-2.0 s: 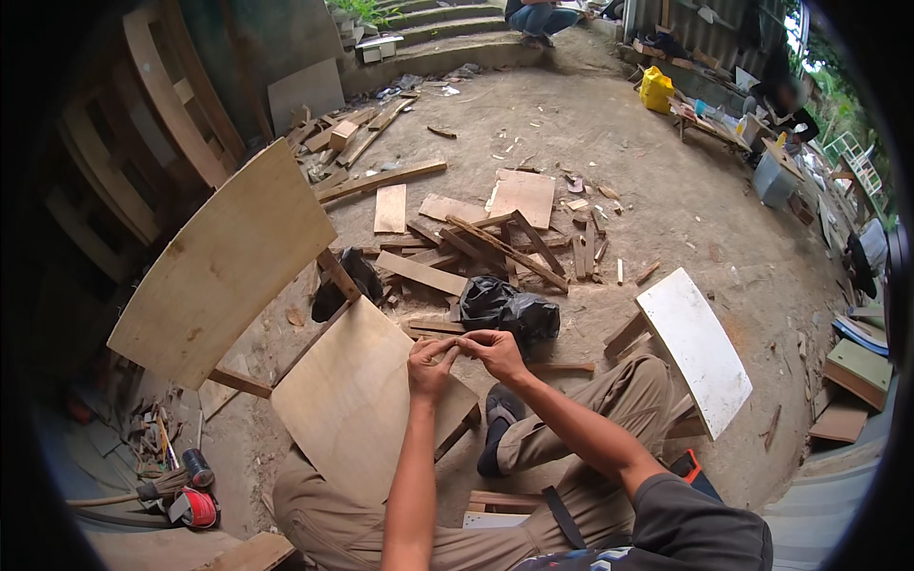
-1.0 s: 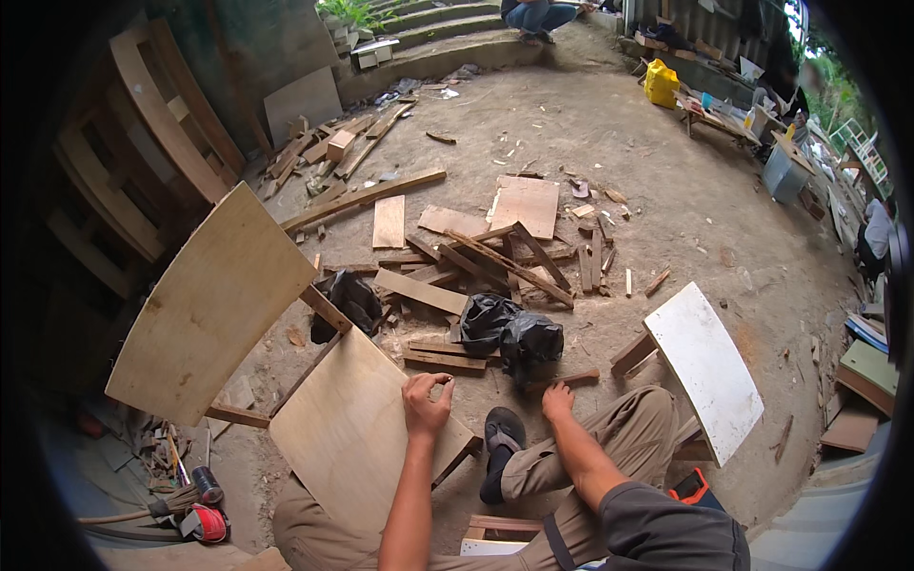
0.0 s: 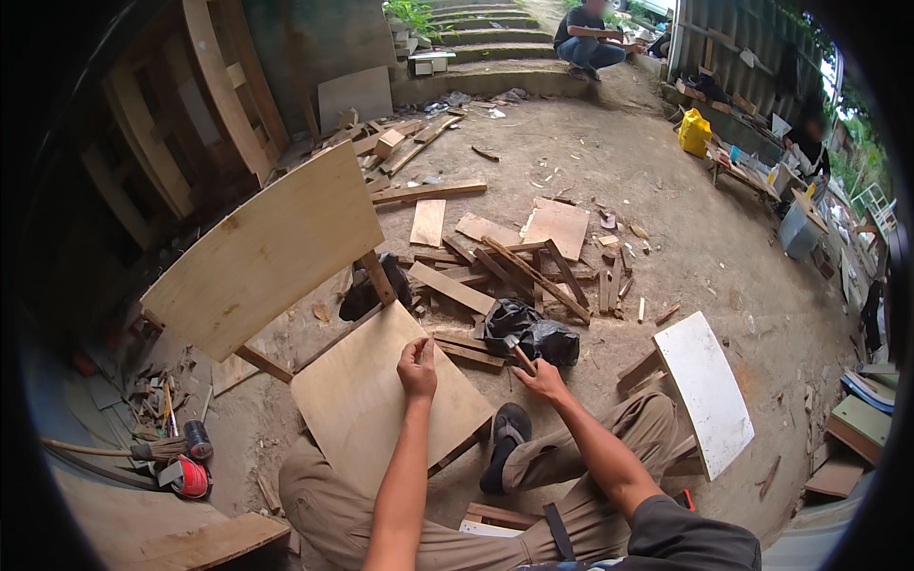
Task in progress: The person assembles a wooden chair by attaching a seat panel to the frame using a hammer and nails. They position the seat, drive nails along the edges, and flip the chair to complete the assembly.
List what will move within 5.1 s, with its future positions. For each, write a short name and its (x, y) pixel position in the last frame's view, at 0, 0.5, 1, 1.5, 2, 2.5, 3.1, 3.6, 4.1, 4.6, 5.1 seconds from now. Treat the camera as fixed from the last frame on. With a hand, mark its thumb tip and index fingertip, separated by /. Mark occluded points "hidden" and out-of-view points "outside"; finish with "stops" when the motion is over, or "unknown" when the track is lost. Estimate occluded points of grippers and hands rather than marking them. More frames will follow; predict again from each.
wooden-handled claw hammer: (526, 363) (470, 367) (474, 367) (474, 367) (466, 339) (423, 315) (414, 309) (404, 317) (404, 318) (405, 311) (404, 310)
small metal nail: (428, 341) (408, 332) (391, 310) (391, 306) (390, 309) (394, 309) (395, 308) (398, 310) (400, 312) (397, 309) hidden
left hand: (429, 340)/(428, 340) (412, 330)/(409, 329) (393, 306)/(389, 305) (395, 302)/(391, 303) (394, 307)/(389, 306) (395, 308)/(391, 307) (396, 308)/(393, 306) (401, 308)/(398, 305) (402, 307)/(399, 306) (399, 313)/(393, 305) (397, 320)/(387, 308)
right hand: (514, 371)/(532, 371) (453, 390)/(479, 375) (464, 390)/(485, 380) (461, 391)/(484, 383) (475, 362)/(479, 348) (428, 346)/(434, 333) (431, 345)/(432, 324) (430, 341)/(431, 325) (431, 341)/(431, 327) (429, 340)/(429, 325) (429, 337)/(433, 317)

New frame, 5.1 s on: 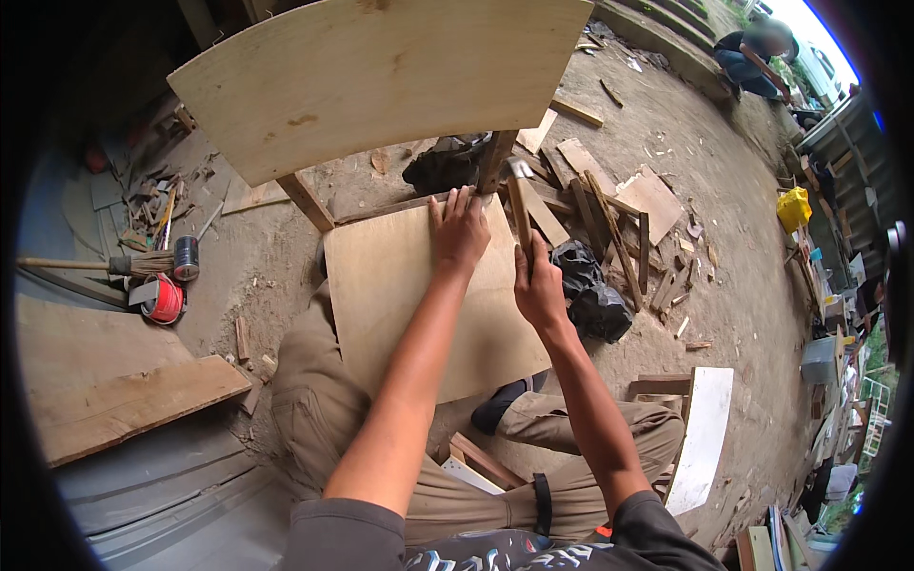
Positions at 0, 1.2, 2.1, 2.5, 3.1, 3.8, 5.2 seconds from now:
wooden-handled claw hammer: (521, 214) (514, 224) (529, 218) (508, 228) (514, 226) (508, 223) (516, 203)
left hand: (479, 212)/(474, 193) (488, 221)/(488, 201) (489, 219)/(485, 203) (480, 223)/(483, 193) (484, 224)/(488, 200) (471, 218)/(471, 194) (461, 243)/(457, 215)
right hand: (519, 252)/(530, 231) (510, 260)/(519, 245) (522, 259)/(529, 244) (500, 265)/(508, 256) (516, 266)/(516, 263) (512, 262)/(508, 277) (520, 233)/(513, 261)

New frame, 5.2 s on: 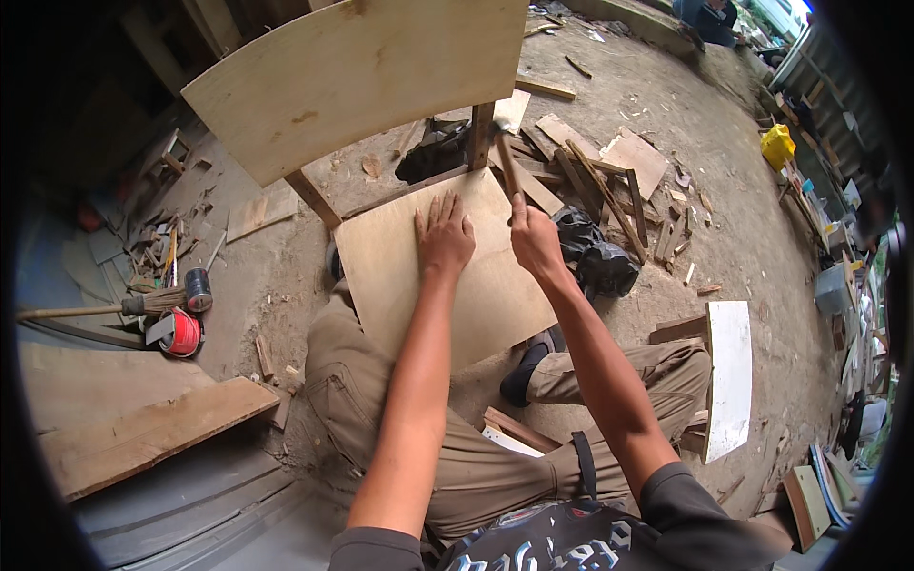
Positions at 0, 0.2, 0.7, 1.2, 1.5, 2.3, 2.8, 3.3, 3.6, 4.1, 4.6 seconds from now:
wooden-handled claw hammer: (508, 170) (521, 181) (513, 153) (514, 176) (550, 178) (576, 313) stops
small metal nail: hidden hidden hidden hidden hidden hidden hidden hidden hidden (609, 255) (584, 261)
black plastic bag: (608, 270) (608, 270) (608, 270) (608, 270) (608, 270) (599, 273) (593, 284) (595, 278) (599, 276) (608, 267) (608, 267)
right hand: (518, 197)/(517, 227) (525, 217)/(521, 230) (519, 188)/(514, 223) (516, 206)/(519, 235) (549, 215)/(548, 232) (605, 285)/(607, 284) (594, 283)/(596, 274) (602, 278)/(599, 280) (603, 276)/(602, 278) (611, 256)/(600, 265) (590, 262)/(575, 273)

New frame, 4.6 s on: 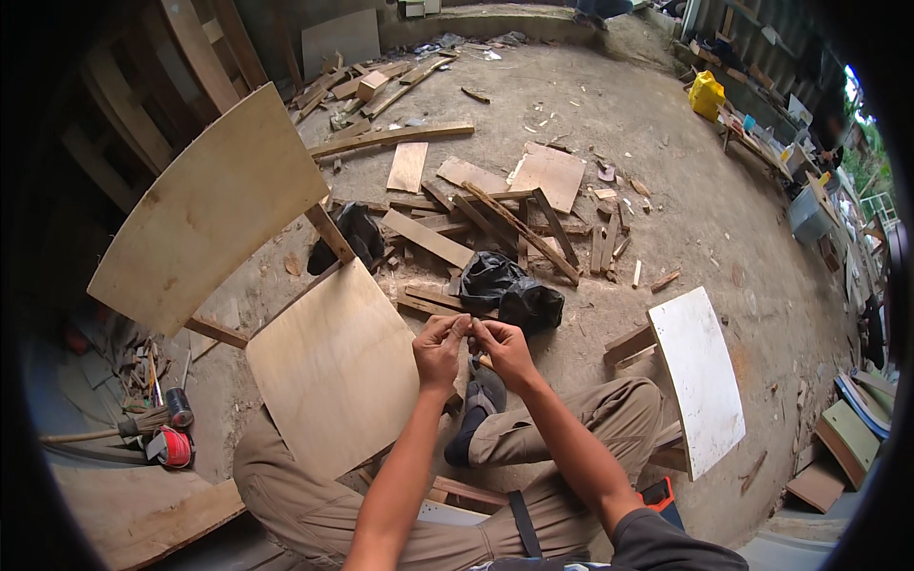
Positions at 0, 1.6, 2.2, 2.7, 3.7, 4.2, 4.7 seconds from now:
wooden-handled claw hammer: (486, 361) (345, 307) (295, 326) (299, 324) (337, 291) (299, 336) (305, 336)
wooden chair with plywood seat and backrest: (306, 305) (306, 305) (298, 322) (307, 316) (304, 309) (298, 312) (287, 316)
small metal nail: (470, 323) (269, 368) (266, 384) hidden hidden hidden hidden
left hand: (464, 320)/(466, 317) (265, 367)/(270, 369) (265, 380)/(267, 377) (276, 370)/(273, 367) (274, 367)/(271, 360) (271, 371)/(272, 364) (251, 357)/(251, 353)
right hand: (476, 321)/(466, 337) (333, 332)/(340, 341) (300, 353)/(305, 346) (304, 353)/(310, 346) (329, 327)/(337, 322) (295, 360)/(303, 359) (303, 359)/(311, 359)

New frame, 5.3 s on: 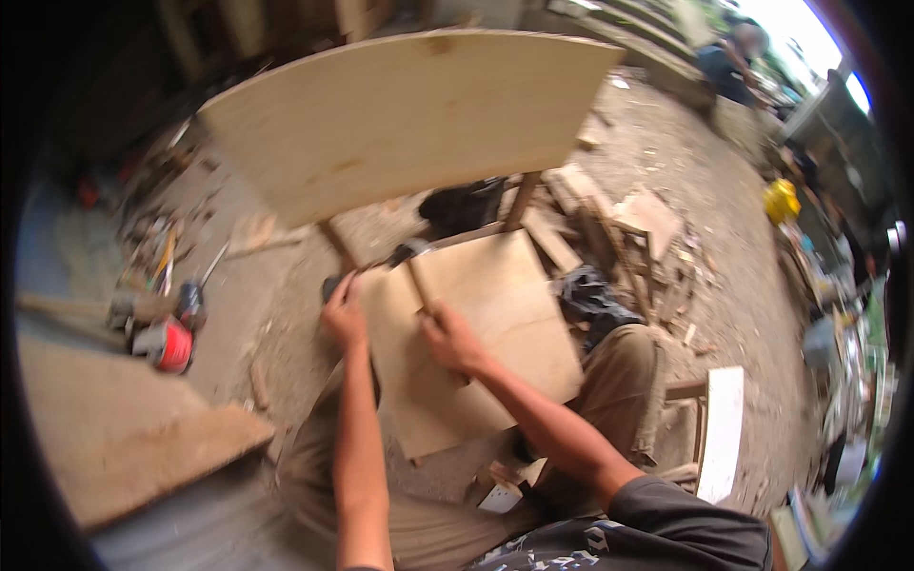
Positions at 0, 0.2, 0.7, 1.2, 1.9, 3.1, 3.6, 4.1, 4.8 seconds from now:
wooden-handled claw hammer: (423, 285) (419, 288) (413, 288) (412, 284) (409, 289) (496, 297) (411, 291) (394, 284) (397, 286)
left hand: (356, 278)/(353, 273) (359, 277)/(354, 272) (353, 275)/(350, 271) (357, 275)/(355, 269) (366, 276)/(362, 271) (358, 276)/(354, 275) (368, 274)/(363, 273) (369, 275)/(365, 273) (367, 281)/(377, 298)
right hand: (422, 317)/(426, 317) (417, 314)/(423, 318) (411, 315)/(419, 320) (416, 312)/(421, 314) (411, 311)/(420, 315) (476, 337)/(480, 325) (418, 326)/(425, 317) (407, 319)/(415, 312) (412, 317)/(417, 309)

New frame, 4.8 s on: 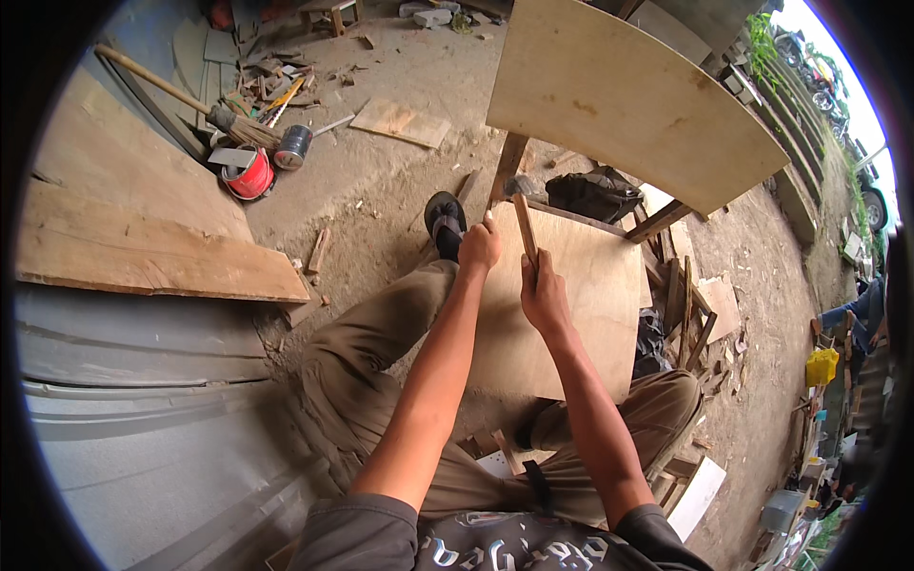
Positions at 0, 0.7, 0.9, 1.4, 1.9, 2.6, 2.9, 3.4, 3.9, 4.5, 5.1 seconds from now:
wooden-handled claw hammer: (526, 228) (531, 223) (542, 228) (524, 232) (550, 231) (543, 231) (543, 230) (542, 230) (543, 231) (542, 233) (522, 233)
small metal nail: (490, 216) (494, 215) (493, 206) (498, 212) (497, 213) (481, 181) (486, 196) (485, 201) (487, 200) (493, 206) (492, 208)
left hand: (489, 212)/(484, 232) (493, 214)/(483, 215) (494, 213)/(490, 197) (492, 215)/(497, 203) (495, 227)/(497, 209) (479, 184)/(480, 183) (486, 198)/(483, 192) (489, 200)/(482, 196) (490, 200)/(484, 196) (492, 205)/(490, 199) (493, 207)/(491, 202)
right hand: (525, 261)/(531, 257) (529, 257)/(535, 256) (535, 260)/(539, 264) (526, 262)/(531, 260) (543, 257)/(539, 270) (537, 259)/(533, 268) (537, 259)/(534, 268) (536, 259)/(533, 268) (537, 259)/(533, 273) (537, 259)/(534, 269) (524, 263)/(533, 258)

